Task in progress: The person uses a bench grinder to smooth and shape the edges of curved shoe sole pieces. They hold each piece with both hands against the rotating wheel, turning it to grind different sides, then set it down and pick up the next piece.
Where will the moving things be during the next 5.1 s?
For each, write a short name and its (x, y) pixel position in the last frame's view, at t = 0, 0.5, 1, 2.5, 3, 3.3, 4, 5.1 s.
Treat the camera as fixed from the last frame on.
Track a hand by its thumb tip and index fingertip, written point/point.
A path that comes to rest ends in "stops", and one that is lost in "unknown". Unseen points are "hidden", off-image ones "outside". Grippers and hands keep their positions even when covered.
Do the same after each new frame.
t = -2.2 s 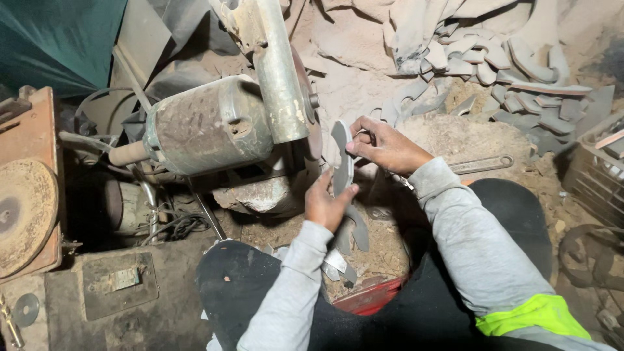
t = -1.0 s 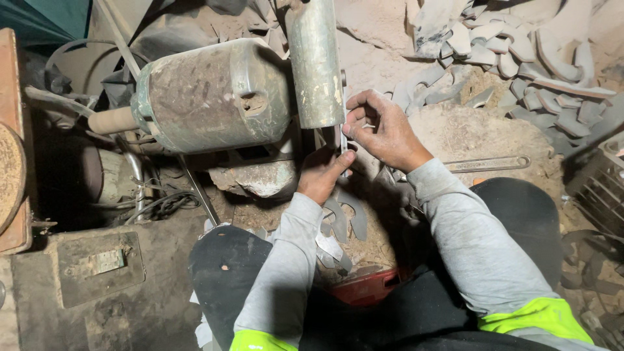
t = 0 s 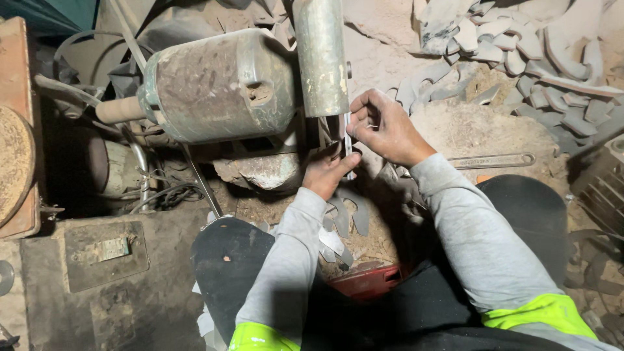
curved grey and white sole piece: (347, 137) (356, 162) (348, 145) (339, 140) (339, 150) (348, 169) (341, 141) (360, 167)
left hand: (357, 158)/(353, 141) (363, 193)/(347, 163) (360, 183)/(351, 154) (349, 157)/(347, 142) (348, 178)/(346, 157) (334, 195)/(327, 165) (350, 165)/(346, 144) (347, 198)/(341, 165)
right hand: (351, 129)/(354, 113) (364, 175)/(359, 154) (353, 159)/(352, 135) (344, 129)/(344, 104) (343, 149)/(343, 126) (357, 186)/(346, 156) (345, 133)/(347, 114) (372, 184)/(359, 127)

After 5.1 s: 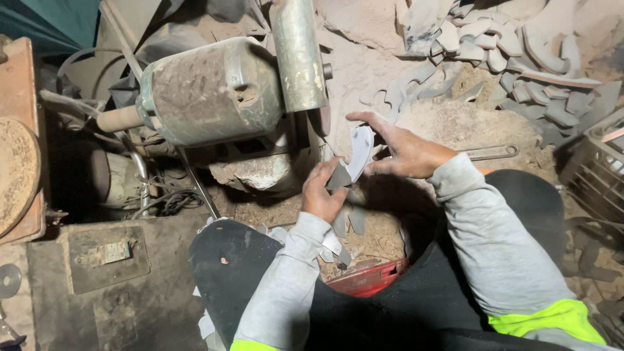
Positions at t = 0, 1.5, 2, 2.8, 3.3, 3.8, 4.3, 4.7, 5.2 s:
curved grey and white sole piece: (356, 159) (349, 135) (342, 146) (343, 147) (347, 133) (343, 161) (343, 142) (344, 158) (346, 147)
left hand: (345, 190)/(338, 159) (354, 174)/(341, 146) (352, 177)/(354, 158) (353, 180)/(359, 169) (355, 173)/(350, 146) (356, 192)/(337, 169) (355, 173)/(355, 153) (351, 188)/(336, 168) (343, 177)/(323, 154)
right hand: (367, 175)/(352, 121) (351, 141)/(355, 119) (345, 143)/(346, 131) (345, 144)/(347, 133) (348, 132)/(354, 119) (348, 164)/(348, 145) (348, 135)/(349, 121) (354, 167)/(352, 133) (373, 158)/(368, 124)

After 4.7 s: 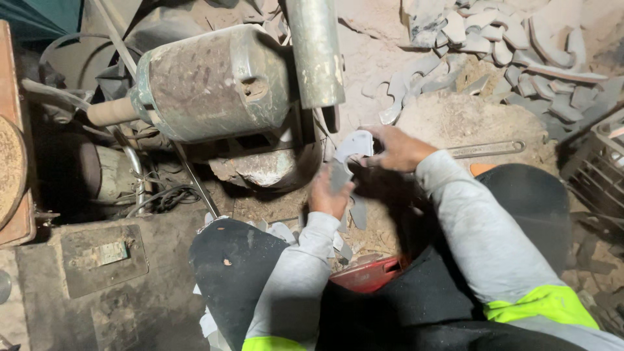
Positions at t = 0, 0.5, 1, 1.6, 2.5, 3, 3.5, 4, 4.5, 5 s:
curved grey and white sole piece: (347, 154) (350, 143) (349, 122) (346, 131) (349, 120) (347, 134) (329, 215) (261, 247) hidden hidden
left hand: (353, 184)/(338, 164) (346, 174)/(325, 150) (356, 159)/(352, 134) (354, 157)/(352, 134) (357, 158)/(354, 133) (355, 164)/(356, 148) (302, 205)/(293, 200) (239, 221)/(223, 219) (234, 324)/(219, 321) (220, 251)/(197, 237)
right hand: (357, 164)/(355, 129) (379, 155)/(373, 119) (353, 125)/(355, 111) (351, 125)/(355, 111) (351, 122)/(356, 113) (350, 131)/(356, 124) (363, 184)/(352, 173) (371, 186)/(368, 177) (324, 241)/(329, 226) (335, 242)/(335, 228)

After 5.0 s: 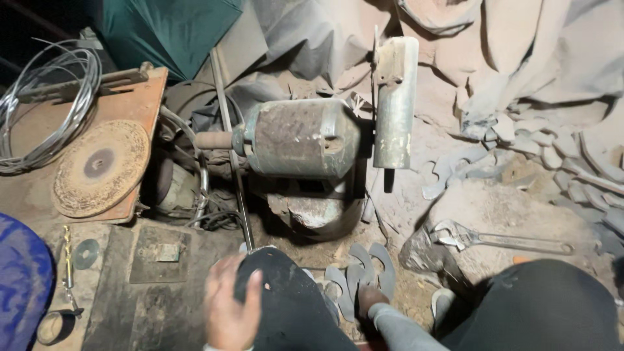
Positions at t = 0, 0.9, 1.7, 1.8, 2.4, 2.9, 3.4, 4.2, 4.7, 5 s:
curved grey sole piece with orange-striped edge: hidden (416, 221) (406, 199) (407, 200) (407, 207) (426, 224) (430, 212) (433, 212) (419, 203) (413, 201)
left hand: (256, 277)/(241, 258) (406, 244)/(411, 248) (395, 219)/(405, 224) (394, 219)/(404, 225) (396, 233)/(402, 241) (426, 252)/(427, 249) (455, 242)/(459, 249) (460, 242)/(458, 248) (429, 233)/(438, 239) (404, 234)/(387, 206)
right hand: (355, 303)/(358, 289) (412, 189)/(417, 190) (402, 170)/(409, 173) (402, 171)/(410, 175) (402, 181)/(410, 184) (411, 189)/(409, 184) (405, 185)/(405, 181) (404, 189)/(407, 185) (406, 172)/(410, 168) (414, 177)/(430, 177)

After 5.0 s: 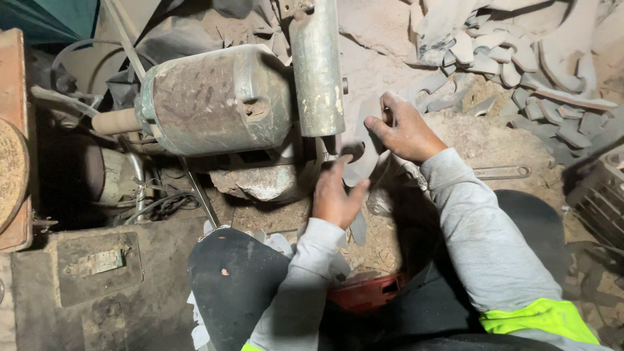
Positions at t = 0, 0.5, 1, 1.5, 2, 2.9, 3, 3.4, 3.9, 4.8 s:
curved grey sole piece with orange-striped edge: (370, 148) (361, 158) (359, 147) (359, 152) (362, 154) (353, 155) (356, 153) (378, 157) (386, 160) (381, 147)
left hand: (364, 185)/(344, 158) (387, 181)/(396, 177) (381, 170)/(395, 166) (381, 181)/(392, 176) (370, 191)/(364, 173) (368, 186)/(363, 169) (360, 186)/(350, 164) (384, 189)/(375, 187) (362, 171)/(374, 182) (411, 185)/(415, 191)
right hand: (367, 122)/(384, 119) (359, 128)/(365, 130) (355, 110)/(363, 110) (354, 123)/(364, 120) (371, 134)/(367, 134) (359, 134)/(359, 120) (366, 131)/(360, 119) (383, 148)/(363, 118) (375, 143)/(374, 141) (357, 120)/(360, 117)

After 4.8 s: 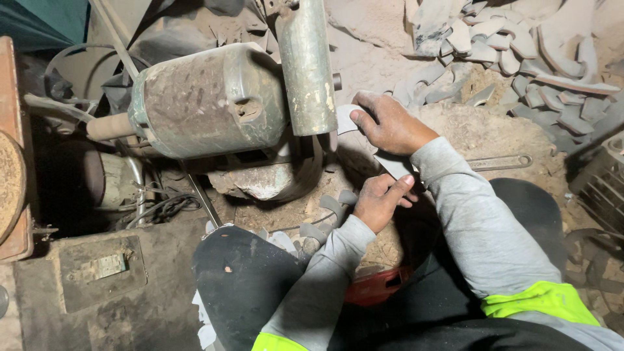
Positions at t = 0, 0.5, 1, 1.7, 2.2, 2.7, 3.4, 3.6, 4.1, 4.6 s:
curved grey sole piece with orange-striped edge: (378, 141) (378, 143) (374, 159) (376, 142) (373, 159) (377, 145) (378, 150) (378, 149) (364, 153) (386, 108)
left hand: (410, 178)/(415, 185) (408, 184)/(415, 192) (397, 195)/(389, 200) (406, 181)/(410, 188) (389, 197)/(382, 198) (407, 181)/(410, 192) (394, 189)/(399, 184) (403, 188)/(409, 187) (406, 166)/(405, 167) (423, 106)/(435, 88)
right hand: (353, 115)/(356, 112) (355, 114)/(359, 115) (362, 138)/(361, 134) (347, 112)/(354, 111) (366, 132)/(361, 127) (350, 113)/(357, 115) (360, 119)/(363, 122) (351, 119)/(358, 118) (359, 136)/(371, 131) (354, 117)/(362, 113)

